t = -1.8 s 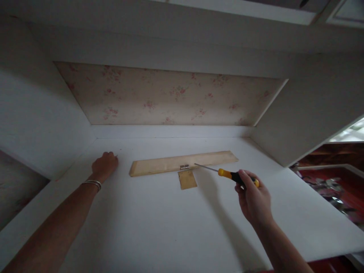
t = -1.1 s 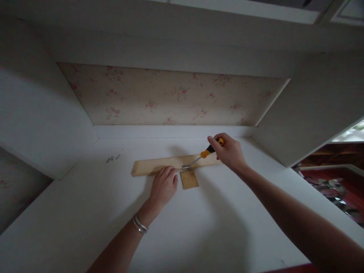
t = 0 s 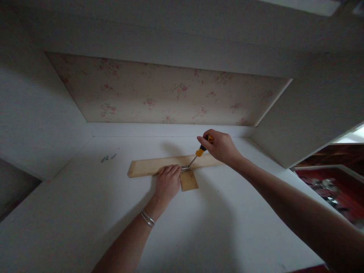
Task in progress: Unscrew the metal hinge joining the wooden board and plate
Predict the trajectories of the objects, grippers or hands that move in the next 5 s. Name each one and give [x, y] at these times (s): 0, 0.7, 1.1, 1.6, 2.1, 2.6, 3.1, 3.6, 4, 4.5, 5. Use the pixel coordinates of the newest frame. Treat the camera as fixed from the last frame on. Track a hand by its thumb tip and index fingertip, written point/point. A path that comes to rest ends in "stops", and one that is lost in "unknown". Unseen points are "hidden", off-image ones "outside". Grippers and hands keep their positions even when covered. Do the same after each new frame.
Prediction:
yellow and black screwdriver: [200, 152] [198, 152] [195, 148] [193, 149] stops
right hand: [199, 138]/[203, 140] [196, 140]/[199, 141] [193, 135]/[199, 134] [188, 135]/[196, 134] [191, 145]/[193, 140] [193, 145]/[193, 142] [193, 145]/[197, 142] [191, 144]/[194, 140] [194, 142]/[194, 140] [191, 140]/[199, 137] [192, 144]/[194, 140]

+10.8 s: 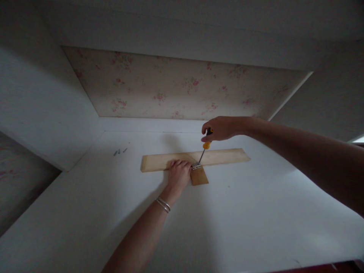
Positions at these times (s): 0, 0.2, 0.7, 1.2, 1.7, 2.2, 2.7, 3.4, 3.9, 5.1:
right hand: [204, 140]/[206, 137] [206, 138]/[209, 138] [206, 140]/[204, 136] [203, 138]/[213, 137] [206, 139]/[211, 139] [205, 141]/[204, 139] [205, 137]/[212, 140] [203, 137]/[205, 135] [205, 133]/[211, 134] [205, 136]/[201, 129]

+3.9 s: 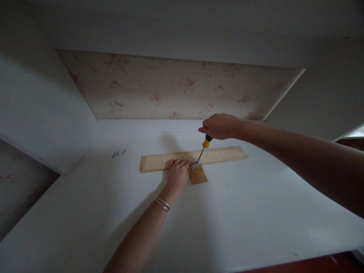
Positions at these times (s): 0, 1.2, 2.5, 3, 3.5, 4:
right hand: [201, 132]/[207, 133] [202, 135]/[198, 128] [198, 132]/[197, 126] [203, 136]/[196, 129] [202, 139]/[198, 132] [200, 141]/[199, 132]

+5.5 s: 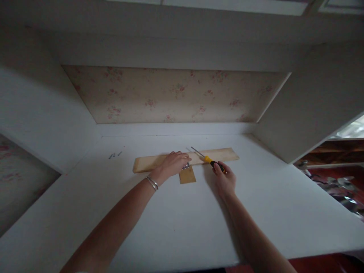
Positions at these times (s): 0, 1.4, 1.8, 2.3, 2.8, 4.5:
small metal hinge: [186, 165] [186, 167] [186, 165] [186, 167] [181, 160] [159, 158]
left hand: [186, 164]/[188, 164] [193, 158]/[191, 161] [187, 162]/[186, 165] [189, 158]/[185, 161] [181, 154]/[180, 157] [149, 150]/[148, 153]
right hand: [216, 162]/[218, 161] [211, 164]/[212, 163] stops

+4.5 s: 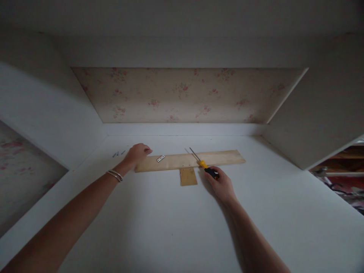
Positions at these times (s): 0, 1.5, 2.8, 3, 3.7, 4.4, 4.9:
small metal hinge: [160, 159] [160, 158] [108, 163] stops
left hand: [150, 150]/[150, 153] [161, 160]/[159, 161] [111, 160]/[108, 161] [140, 171]/[140, 164] [167, 163]/[170, 150] unknown

